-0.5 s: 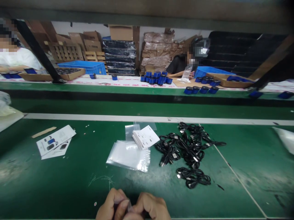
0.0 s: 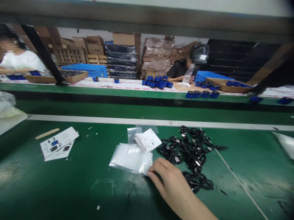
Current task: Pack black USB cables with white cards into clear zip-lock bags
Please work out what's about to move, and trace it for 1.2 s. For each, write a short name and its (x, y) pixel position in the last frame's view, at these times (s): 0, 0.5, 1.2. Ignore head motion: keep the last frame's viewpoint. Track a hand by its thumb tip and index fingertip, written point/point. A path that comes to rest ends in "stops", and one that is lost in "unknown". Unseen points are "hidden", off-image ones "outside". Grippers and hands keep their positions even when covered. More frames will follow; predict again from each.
right hand: (150, 172)/(148, 177) (139, 181)/(133, 171) (141, 178)/(135, 171)

